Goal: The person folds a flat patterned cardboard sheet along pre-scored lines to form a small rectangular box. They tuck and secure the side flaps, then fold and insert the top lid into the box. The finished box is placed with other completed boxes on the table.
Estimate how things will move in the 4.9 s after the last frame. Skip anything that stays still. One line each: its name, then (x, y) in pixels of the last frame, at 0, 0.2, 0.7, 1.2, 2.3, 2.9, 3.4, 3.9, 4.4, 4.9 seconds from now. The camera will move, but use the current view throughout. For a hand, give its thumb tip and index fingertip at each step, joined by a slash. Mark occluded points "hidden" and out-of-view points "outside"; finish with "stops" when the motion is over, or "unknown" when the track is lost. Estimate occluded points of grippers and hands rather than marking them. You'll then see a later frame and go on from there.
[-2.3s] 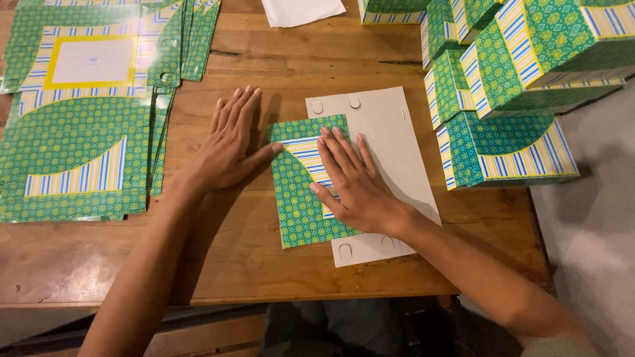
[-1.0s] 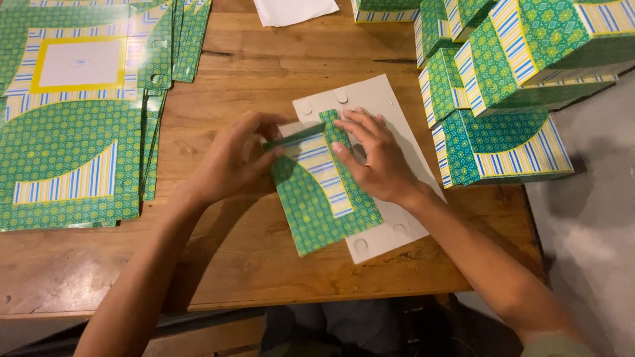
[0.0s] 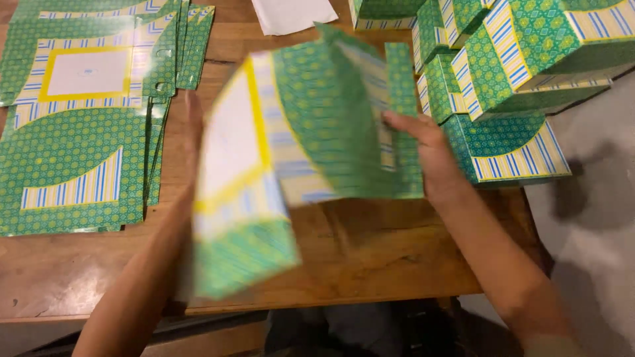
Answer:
green patterned cardboard box blank: (298, 149) (275, 161) (278, 166) (279, 167) (268, 170) (269, 173) (272, 170) (271, 170) (272, 174) (267, 172)
left hand: (167, 94)/(252, 90) (112, 67)/(181, 74) (201, 105)/(177, 78) (305, 200)/(299, 134) (297, 188)/(291, 130) (291, 185)/(291, 127) (292, 187)/(294, 127) (292, 189)/(294, 128) (297, 194)/(296, 136) (296, 191)/(250, 101)
right hand: (385, 112)/(378, 116) (363, 132)/(364, 139) (368, 137)/(406, 142) (371, 123)/(359, 130) (328, 169)/(337, 112) (318, 115)/(338, 78) (323, 182)/(334, 105) (325, 181)/(334, 103) (327, 124)/(342, 91) (330, 198)/(332, 110)

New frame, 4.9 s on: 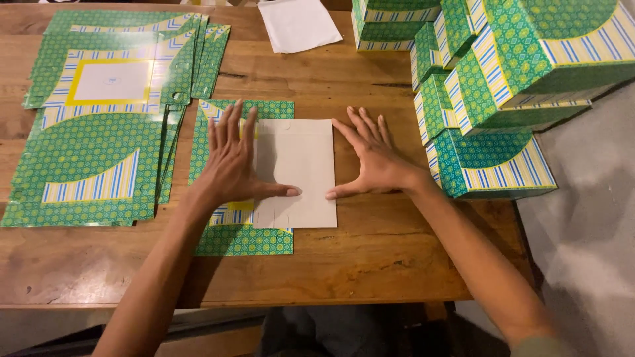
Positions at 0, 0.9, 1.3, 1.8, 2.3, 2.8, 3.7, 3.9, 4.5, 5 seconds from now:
green patterned cardboard box blank: (270, 176) (275, 172) (285, 177) (264, 112) (265, 135) (287, 143) (273, 144) (269, 142) (273, 141) (268, 139)
left hand: (296, 195)/(258, 110) (307, 178)/(263, 129) (289, 155)/(276, 104) (171, 81)/(149, 34) (145, 113)/(129, 88) (323, 215)/(327, 151) (328, 186)/(326, 127) (322, 176)/(323, 149) (320, 171)/(327, 164) (318, 160)/(319, 157)
right hand: (327, 202)/(332, 121) (331, 154)/(334, 120) (353, 126)/(353, 106) (386, 100)/(368, 98) (370, 116)/(385, 85) (363, 146)/(375, 99) (357, 174)/(355, 161) (345, 175)/(342, 155) (349, 174)/(351, 164) (339, 170)/(352, 145)

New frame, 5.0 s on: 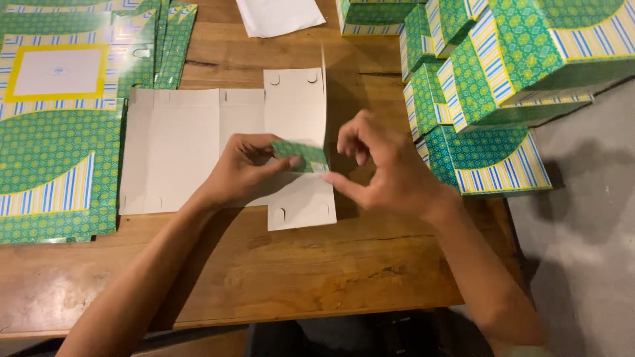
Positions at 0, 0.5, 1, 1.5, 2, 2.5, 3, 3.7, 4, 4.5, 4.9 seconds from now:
green patterned cardboard box blank: (243, 144) (238, 142) (236, 141) (235, 140) (235, 139) (232, 139) (230, 141) (248, 136) (254, 133) (259, 129) (262, 128)
left hand: (301, 165)/(302, 162) (296, 153)/(298, 123) (293, 157)/(311, 148) (295, 166)/(309, 154) (299, 170)/(316, 158) (293, 164)/(309, 151) (302, 177)/(316, 161) (259, 206)/(275, 174) (246, 175)/(262, 166) (249, 176)/(256, 170) (263, 174)/(263, 165)
right hand: (324, 178)/(338, 151) (325, 179)/(317, 180) (326, 156)/(323, 169) (328, 155)/(326, 169) (328, 158)/(323, 169) (328, 159)/(328, 161) (322, 161)/(323, 156) (345, 148)/(350, 150) (350, 143)/(356, 144) (335, 156)/(342, 153) (317, 157)/(314, 151)

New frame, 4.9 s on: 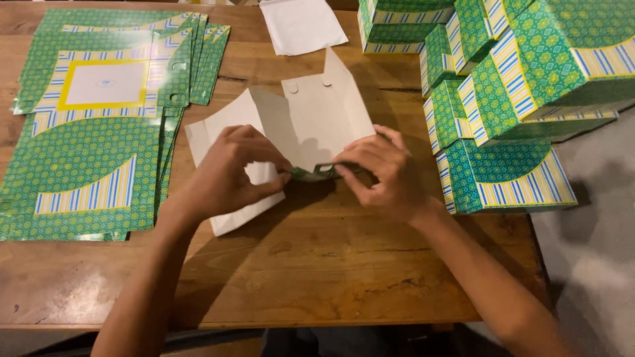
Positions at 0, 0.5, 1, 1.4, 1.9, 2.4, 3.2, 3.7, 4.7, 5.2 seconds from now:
green patterned cardboard box blank: (288, 139) (293, 129) (283, 151) (287, 142) (294, 170) (313, 196) (322, 161) (314, 143) (327, 135) (333, 131)
left hand: (286, 182)/(287, 174) (279, 158)/(280, 153) (267, 194)/(268, 194) (297, 186)/(301, 153) (303, 199)/(305, 183) (310, 175)/(305, 206) (295, 231)/(304, 191) (270, 157)/(269, 150) (311, 187)/(315, 178) (320, 202)/(316, 185)
right hand: (338, 168)/(335, 162) (345, 169)/(340, 166) (373, 140)/(359, 124) (385, 160)/(380, 103) (383, 129)/(382, 102) (345, 176)/(324, 177) (325, 181)/(336, 148) (334, 193)/(345, 170) (333, 184)/(328, 193) (324, 188)/(326, 180)

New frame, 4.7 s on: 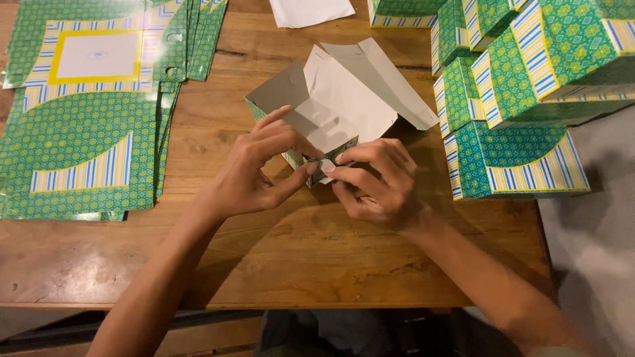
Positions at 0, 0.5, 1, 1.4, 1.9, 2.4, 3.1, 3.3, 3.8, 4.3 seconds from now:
green patterned cardboard box blank: (332, 114) (339, 109) (340, 111) (340, 108) (337, 112) (336, 113) (323, 131) (322, 131) (342, 125) (336, 127)
left hand: (315, 169)/(319, 160) (324, 185)/(320, 167) (315, 184)/(311, 172) (315, 185)/(312, 171) (310, 181)/(299, 176) (295, 177)/(294, 172) (268, 184)/(278, 183) (265, 182)/(275, 183) (262, 162)/(266, 160) (261, 153)/(265, 150)
right hand: (338, 167)/(333, 175) (329, 171)/(331, 162) (326, 174)/(334, 164) (325, 174)/(333, 169) (330, 171)/(335, 164) (331, 164)/(333, 144) (326, 186)/(317, 159) (320, 186)/(324, 178) (326, 170)/(330, 174) (319, 178)/(315, 160)

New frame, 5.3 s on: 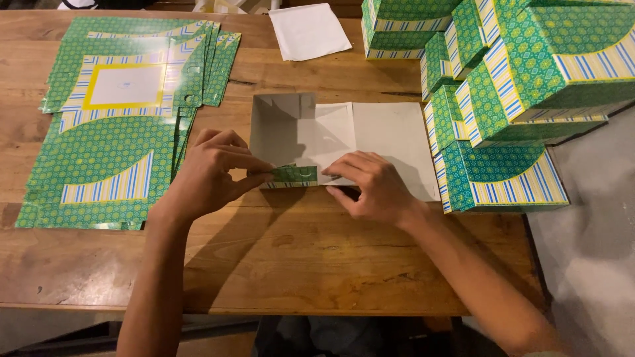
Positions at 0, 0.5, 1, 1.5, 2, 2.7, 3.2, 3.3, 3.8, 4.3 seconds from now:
left hand: (264, 174)/(264, 172) (315, 186)/(313, 163) (283, 170)/(283, 160) (311, 185)/(313, 184) (310, 181)/(312, 179) (311, 180)/(313, 182) (314, 179)/(315, 183) (314, 179)/(315, 183) (314, 180)/(316, 185) (318, 182)/(320, 186)
right hand: (328, 188)/(326, 176) (334, 184)/(336, 178) (348, 174)/(349, 170) (338, 170)/(339, 163) (319, 201)/(323, 161) (333, 171)/(332, 170) (341, 169)/(339, 170) stops

